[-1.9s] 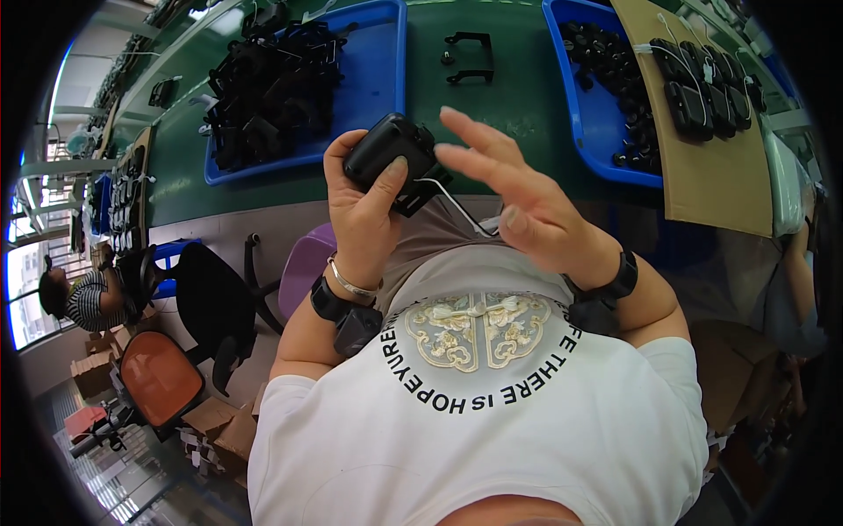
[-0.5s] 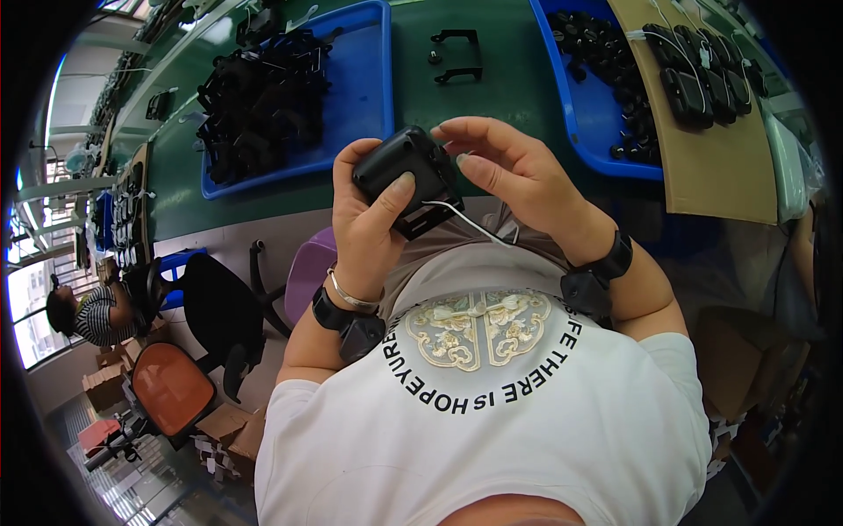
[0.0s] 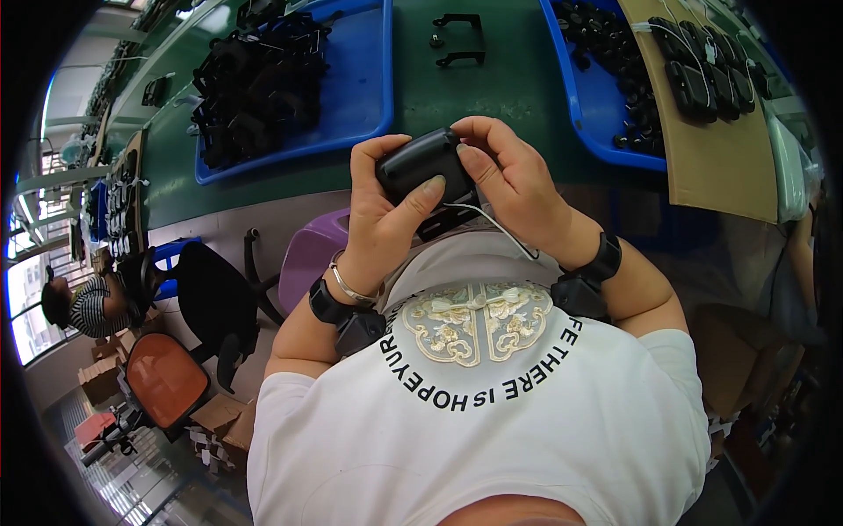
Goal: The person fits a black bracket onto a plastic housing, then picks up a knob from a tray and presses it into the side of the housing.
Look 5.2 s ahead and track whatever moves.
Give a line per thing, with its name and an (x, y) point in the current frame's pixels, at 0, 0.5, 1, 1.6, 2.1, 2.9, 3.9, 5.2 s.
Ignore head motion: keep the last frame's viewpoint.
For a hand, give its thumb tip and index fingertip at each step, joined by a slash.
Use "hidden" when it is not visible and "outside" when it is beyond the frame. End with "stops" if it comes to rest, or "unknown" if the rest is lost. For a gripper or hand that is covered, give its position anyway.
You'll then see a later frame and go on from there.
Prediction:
black plastic housing with bracket and white cable: (424, 171) (422, 167) (436, 178) (439, 177) (443, 175) (444, 176) (431, 174) (442, 185)
left hand: (439, 184)/(407, 142) (437, 182)/(408, 139) (439, 186)/(407, 143) (449, 191)/(416, 143) (453, 186)/(425, 144) (459, 194)/(429, 144) (441, 182)/(417, 139) (452, 201)/(424, 151)
right hand: (464, 151)/(455, 130) (464, 147)/(445, 127) (472, 150)/(450, 128) (470, 143)/(451, 135) (471, 137)/(450, 130) (481, 142)/(460, 145) (483, 159)/(454, 145) (482, 164)/(457, 151)

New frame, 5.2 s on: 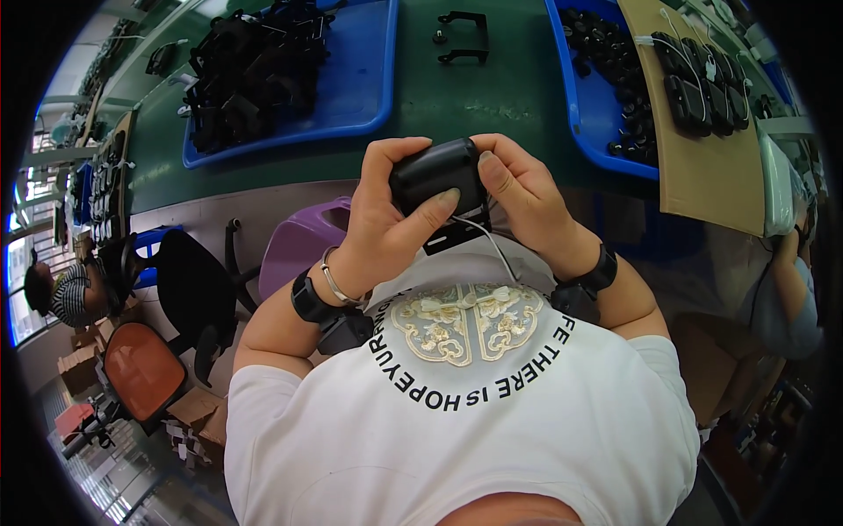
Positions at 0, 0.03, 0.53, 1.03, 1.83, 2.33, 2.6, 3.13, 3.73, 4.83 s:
black plastic housing with bracket and white cable: (437, 180) (436, 177) (431, 174) (422, 170) (455, 223) (406, 186) (412, 186) (412, 169) (423, 176) (415, 167)
small black screw knob: (439, 37) (439, 37) (439, 37) (439, 37) (439, 37) (455, 28) (456, 13) (475, 150) (467, 169) (463, 163)
left hand: (447, 197)/(421, 145) (446, 194)/(420, 144) (447, 198)/(418, 141) (436, 183)/(410, 139) (457, 232)/(458, 174) (388, 186)/(408, 143) (393, 187)/(407, 147) (399, 171)/(397, 136) (416, 175)/(411, 141) (417, 175)/(397, 132)
right hand: (478, 161)/(454, 148) (481, 162)/(454, 146) (483, 168)/(454, 141) (476, 155)/(447, 143) (470, 151)/(471, 152) (456, 29)/(457, 20) (464, 20)/(471, 14) (486, 164)/(477, 148) (476, 180)/(473, 159) (469, 163)/(467, 148)

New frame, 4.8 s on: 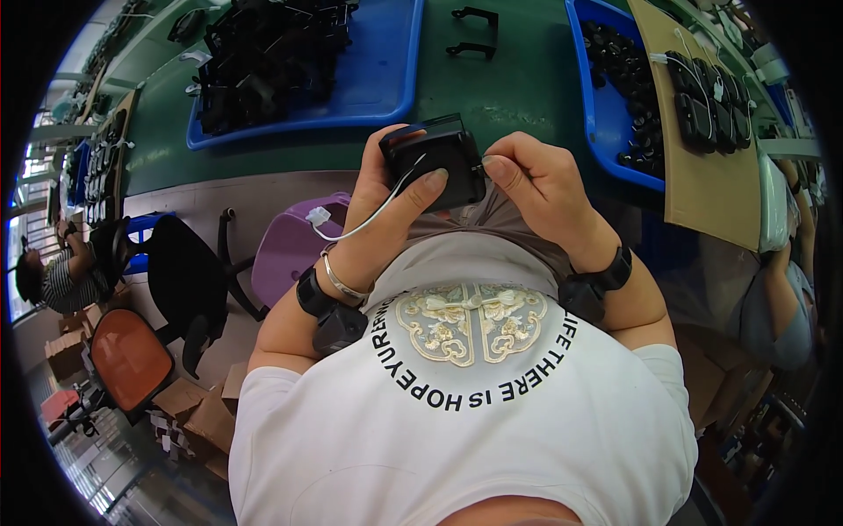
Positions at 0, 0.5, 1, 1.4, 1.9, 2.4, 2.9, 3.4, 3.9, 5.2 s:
small black screw knob: (486, 167) (480, 165) (480, 167) (487, 163) (484, 163) (484, 155) (486, 153) (483, 155) (481, 158) (473, 144)
left hand: (439, 175)/(420, 130) (434, 175)/(417, 133) (434, 176)/(414, 127) (440, 175)/(417, 129) (438, 174)/(419, 130) (439, 174)/(415, 128) (446, 181)/(418, 131) (436, 171)/(405, 126) (436, 173)/(410, 129) (433, 171)/(395, 123)
right hand: (490, 168)/(488, 153) (483, 164)/(485, 154) (498, 157)/(486, 159) (492, 169)/(489, 160) (485, 164)/(488, 150) (484, 155)/(484, 153) (487, 153)/(486, 153) (487, 149)/(488, 153) (479, 154)/(485, 158) (464, 152)/(469, 152)

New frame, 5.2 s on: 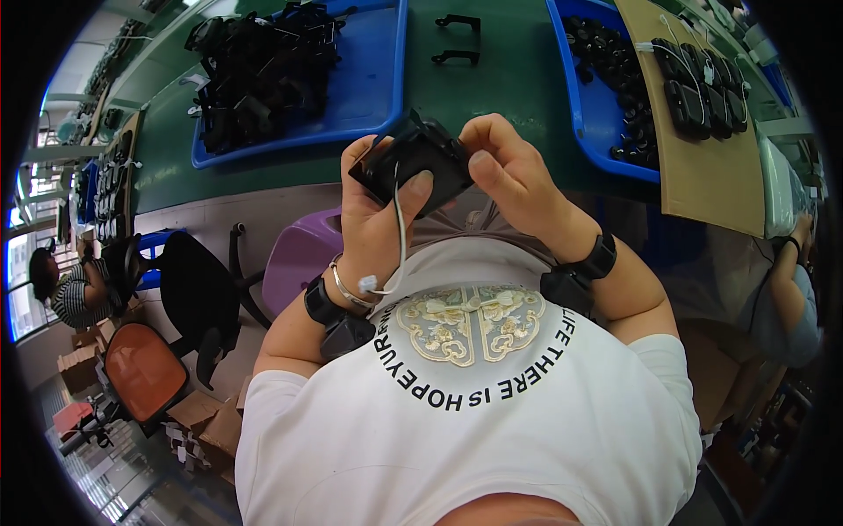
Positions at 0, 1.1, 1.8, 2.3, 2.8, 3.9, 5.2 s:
black plastic housing with bracket and white cable: (416, 167) (457, 235) (462, 240) (464, 246) (467, 246) (460, 262) (463, 267)
small black screw knob: (464, 149) (466, 191) (470, 202) (478, 210) (479, 212) (474, 221) hidden
left hand: (426, 178)/(388, 134) (441, 272)/(456, 195) (450, 280)/(460, 212) (453, 276)/(469, 222) (447, 278)/(472, 225) (442, 293)/(465, 223) (443, 304)/(469, 233)
right hand: (456, 157)/(463, 157) (477, 226)/(464, 205) (480, 210)/(465, 192) (486, 216)/(473, 201) (491, 214)/(473, 200) (476, 232)/(480, 214) (478, 235)/(476, 231)

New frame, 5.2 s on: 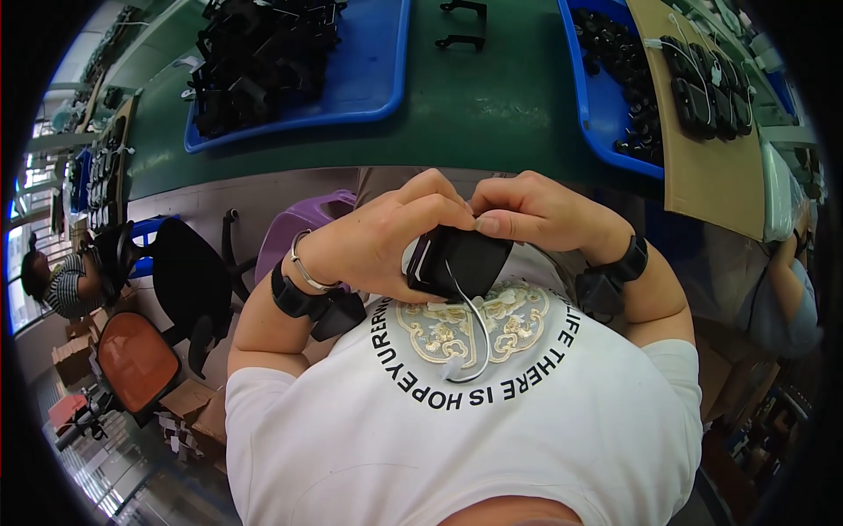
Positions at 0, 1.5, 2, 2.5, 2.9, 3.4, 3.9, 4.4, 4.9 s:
small black screw knob: hidden (480, 225) (483, 226) (486, 224) (488, 222) (487, 218) (486, 215) (480, 213) (493, 195)
left hand: (441, 298)/(471, 225) (430, 304)/(464, 230) (430, 304)/(467, 229) (435, 303)/(474, 237) (438, 295)/(474, 223) (435, 301)/(475, 228) (437, 290)/(468, 213) (438, 290)/(469, 218) (421, 297)/(460, 219)
right hand: (479, 227)/(477, 223) (487, 235)/(473, 233) (490, 231)/(485, 245) (483, 234)/(477, 240) (488, 221)/(483, 232) (484, 235)/(482, 235) (499, 215)/(486, 204) (490, 216)/(487, 207) (502, 204)/(487, 189)

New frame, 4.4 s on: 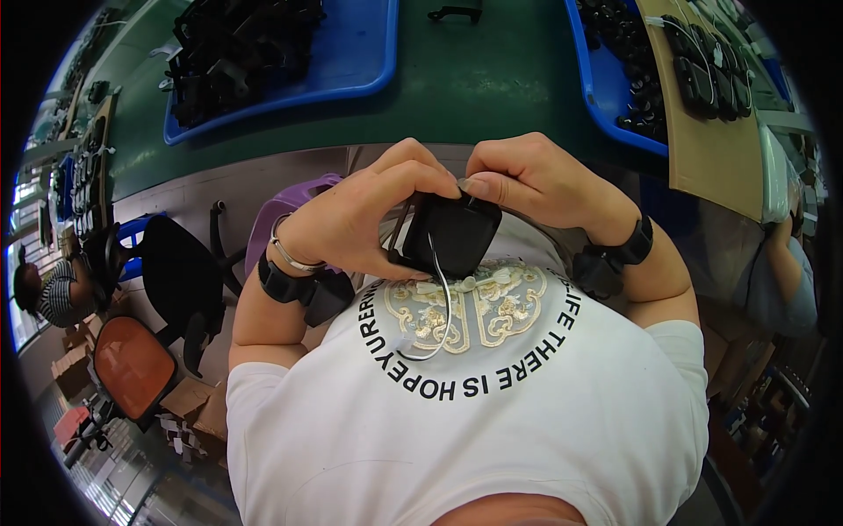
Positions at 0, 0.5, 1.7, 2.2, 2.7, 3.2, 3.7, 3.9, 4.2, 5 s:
black plastic housing with bracket and white cable: (450, 234) (443, 243) (407, 235) (422, 227) (437, 240) (447, 245) (448, 248) (444, 261) (448, 265) (457, 251)
small black screw knob: (469, 188) (482, 168) (368, 60) stops
small black screw knob: hidden hidden hidden (622, 102) (556, 195) (502, 194) (477, 220) (471, 231) (472, 225) (485, 213)
left hand: (426, 271)/(457, 193) (408, 279)/(447, 194) (386, 278)/(389, 189) (392, 270)/(404, 180) (408, 278)/(432, 199) (414, 286)/(441, 225) (419, 276)/(451, 230) (412, 286)/(450, 240) (416, 289)/(461, 235) (426, 284)/(467, 224)
right hand: (480, 191)/(476, 182) (492, 177)/(475, 162) (593, 86)/(597, 71) (629, 103)/(633, 99) (563, 199)/(558, 185) (510, 217)/(501, 188) (491, 236)/(483, 208) (484, 245)/(479, 218) (480, 242)/(487, 213) (498, 230)/(504, 204)

